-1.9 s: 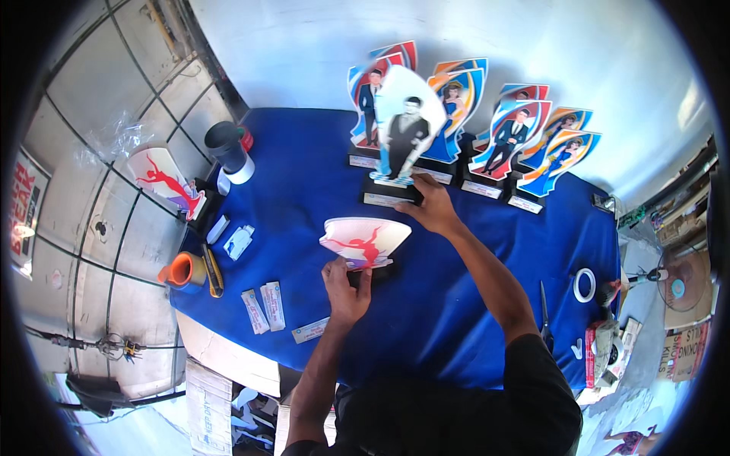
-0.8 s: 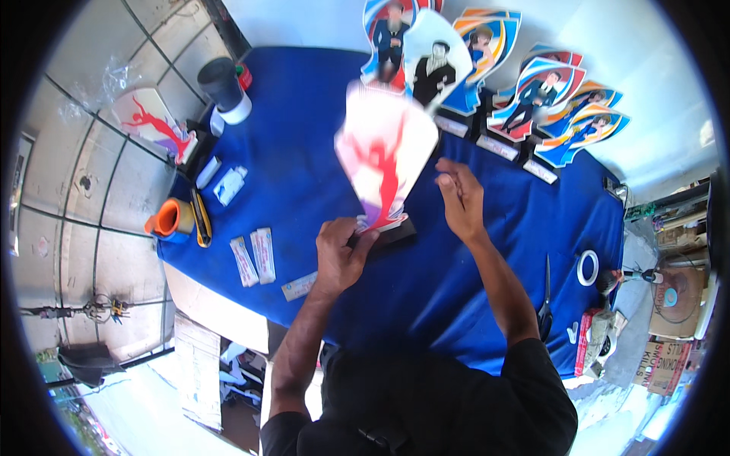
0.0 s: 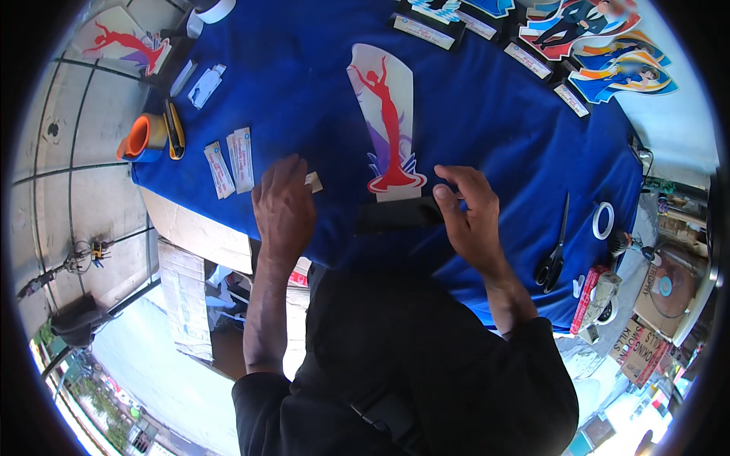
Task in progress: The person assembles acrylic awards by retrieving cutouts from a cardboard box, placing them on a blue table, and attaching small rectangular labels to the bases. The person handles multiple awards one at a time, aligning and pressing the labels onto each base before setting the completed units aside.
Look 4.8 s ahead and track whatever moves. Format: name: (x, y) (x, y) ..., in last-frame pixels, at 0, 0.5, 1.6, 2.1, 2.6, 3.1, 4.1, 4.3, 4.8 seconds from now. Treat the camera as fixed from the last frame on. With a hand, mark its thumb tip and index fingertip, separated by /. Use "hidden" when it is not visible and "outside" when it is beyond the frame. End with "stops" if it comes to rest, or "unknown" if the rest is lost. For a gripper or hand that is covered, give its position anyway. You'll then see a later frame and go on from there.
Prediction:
Female Lumina Royal Face label: (310, 182) (299, 191) (361, 229) (365, 235) (387, 226) (423, 211) (404, 241) stops
left hand: (302, 180)/(304, 160) (305, 194)/(300, 176) (365, 193)/(373, 183) (367, 203)/(374, 190) (228, 262)/(235, 258) (302, 249)/(295, 242) (367, 242)/(359, 245) stops
right hand: (438, 183)/(439, 171) (425, 199)/(424, 188) (386, 211)/(378, 178) (391, 215)/(384, 194) (423, 232)/(426, 231) (463, 210)/(467, 198) (442, 224)/(462, 187) stops

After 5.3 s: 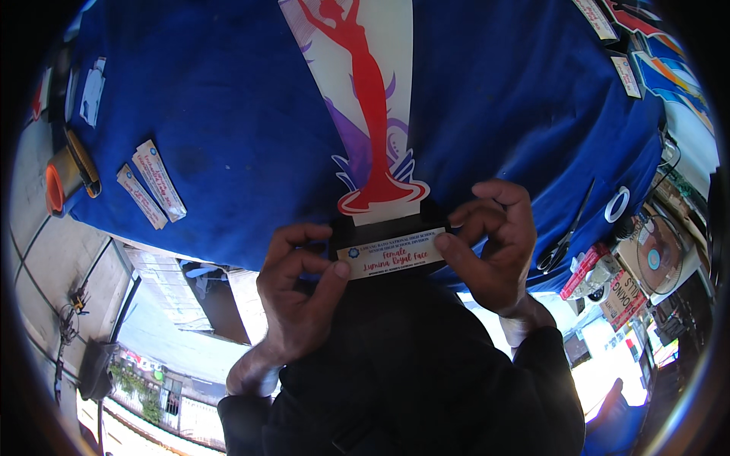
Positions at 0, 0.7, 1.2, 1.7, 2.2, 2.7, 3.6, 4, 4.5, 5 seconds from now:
acrylic award with red woman raising arms: (372, 108) (372, 108) (372, 108) (372, 108) (370, 111) (313, 86) hidden hidden hidden hidden
Female Lumina Royal Face label: (391, 253) (392, 251) (391, 250) (390, 250) (389, 233) (377, 236) outside outside outside outside
left hand: (344, 265)/(335, 269) (343, 264)/(333, 270) (344, 262)/(335, 270) (345, 263)/(332, 272) (385, 251)/(333, 190) (320, 223)/(303, 190) unknown
right hand: (442, 237)/(474, 186) (441, 235)/(472, 187) (440, 235)/(467, 188) (439, 233)/(464, 189) (416, 233)/(448, 208) (357, 250)/(417, 190) outside outside outside outside

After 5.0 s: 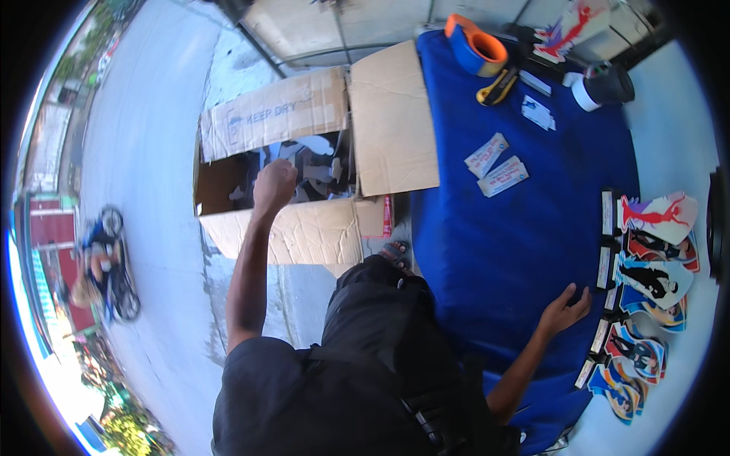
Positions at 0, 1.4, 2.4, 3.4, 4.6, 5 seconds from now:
fan-shaped acrylic award with man in suit: hidden hidden hidden (275, 190) (594, 265) (597, 286)
grey rectangular award base: hidden (270, 167) (277, 191) hidden hidden hidden
left hand: (292, 169)/(289, 167) (269, 214)/(279, 213) (269, 212)/(280, 212) (275, 194)/(269, 176) (556, 321)/(553, 321) (555, 323)/(554, 321)
right hand: (574, 286)/(588, 288) (298, 184)/(308, 169) (321, 179)/(335, 181) (287, 170)/(293, 188) (520, 352)/(543, 325) (522, 335)/(545, 318)

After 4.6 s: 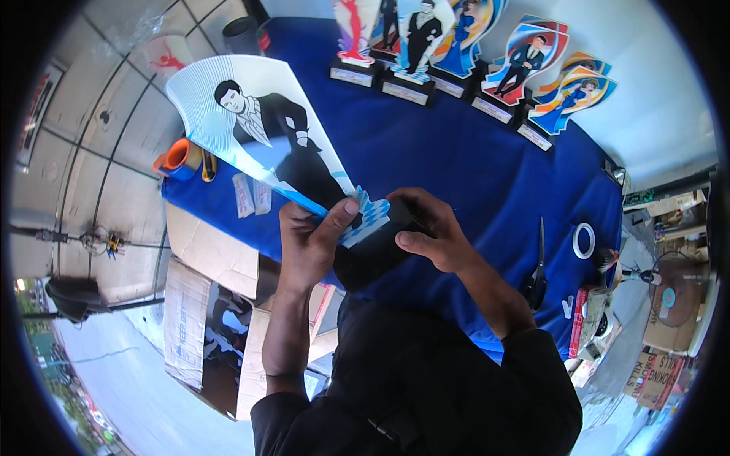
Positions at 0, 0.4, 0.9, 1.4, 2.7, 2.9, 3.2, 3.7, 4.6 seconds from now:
fan-shaped acrylic award with man in suit: (285, 154) (358, 128) (408, 152) (408, 151) (396, 145) stops
fan-shaped acrylic award with red dancer: (169, 57) (169, 57) (169, 57) (176, 75) (318, 251) (436, 277) (545, 195) (509, 180) (513, 173)
Fairy-Tale Prince label: (242, 195) (242, 195) (242, 195) (242, 195) (242, 195) (242, 195) (242, 195) (228, 183) (375, 228)
Fairy-Tale Princess label: (262, 197) (262, 197) (262, 197) (262, 197) (262, 197) (262, 197) (262, 197) (238, 193) (365, 251)
left hand: (351, 200)/(355, 202) (392, 185)/(393, 185) (306, 187)/(292, 167) (207, 123)/(190, 117) (338, 264)/(319, 250) (402, 279)/(390, 242) (241, 201)/(235, 195) (237, 191)/(235, 189) (383, 242)/(377, 230)
right hand: (395, 241)/(389, 201) (404, 222)/(405, 187) (400, 207)/(407, 177) (400, 204)/(410, 178) (410, 290)/(419, 250) (430, 280)/(429, 259) (507, 207)/(505, 199) (495, 199)/(499, 192) (405, 241)/(402, 226)

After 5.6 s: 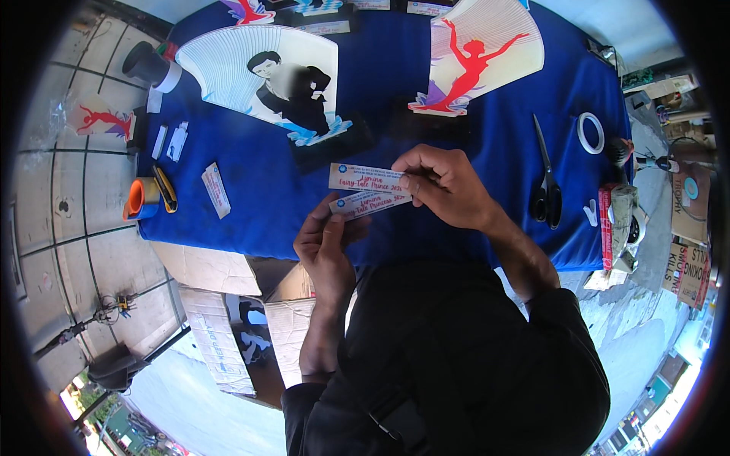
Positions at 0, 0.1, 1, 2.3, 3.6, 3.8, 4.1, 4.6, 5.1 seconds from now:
fan-shaped acrylic award with man in suit: (285, 93) (285, 93) (285, 93) (269, 137) (351, 160) stops
Fairy-Tale Prince label: (368, 179) (369, 179) (371, 185) (341, 141) (387, 235) (387, 248) (390, 257) (390, 259) (376, 234)
Fairy-Tale Princess label: (370, 203) (370, 203) (343, 203) hidden (303, 197) stops
left hand: (334, 213)/(336, 193) (333, 213)/(336, 192) (307, 211)/(302, 197) (281, 182)/(297, 174) (392, 228)/(392, 208) (390, 228)/(393, 208) (389, 229)/(395, 211) (388, 231)/(393, 213) (310, 220)/(316, 216)
right hand: (402, 177)/(398, 174) (402, 177)/(399, 174) (403, 177)/(397, 174) (357, 170)/(352, 147) (415, 221)/(399, 203) (414, 223)/(399, 207) (414, 226)/(400, 210) (413, 230)/(400, 213) (422, 238)/(426, 234)

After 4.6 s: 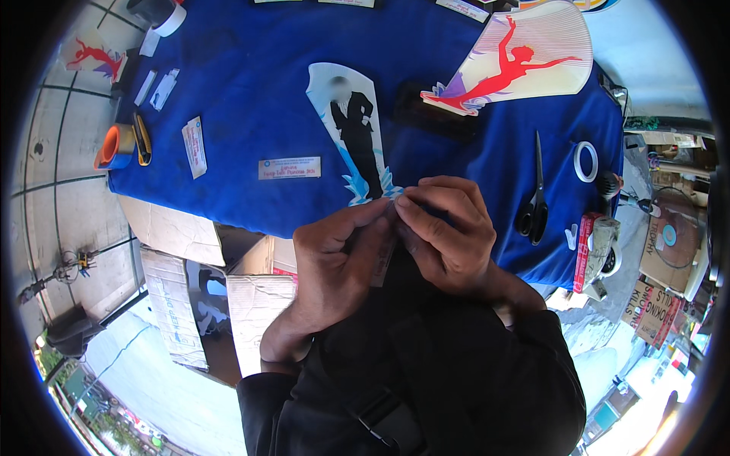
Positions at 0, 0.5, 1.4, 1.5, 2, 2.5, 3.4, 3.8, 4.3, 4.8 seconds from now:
Fairy-Tale Prince label: (384, 251) (378, 223) (394, 246) stops
left hand: (381, 219)/(389, 200) (295, 193)/(303, 189) (361, 263)/(356, 271) stops
right hand: (405, 222)/(398, 203) (413, 232)/(421, 229) (430, 232)/(440, 192) (430, 232)/(441, 192) (429, 232)/(440, 194) (428, 235)/(439, 196) stops

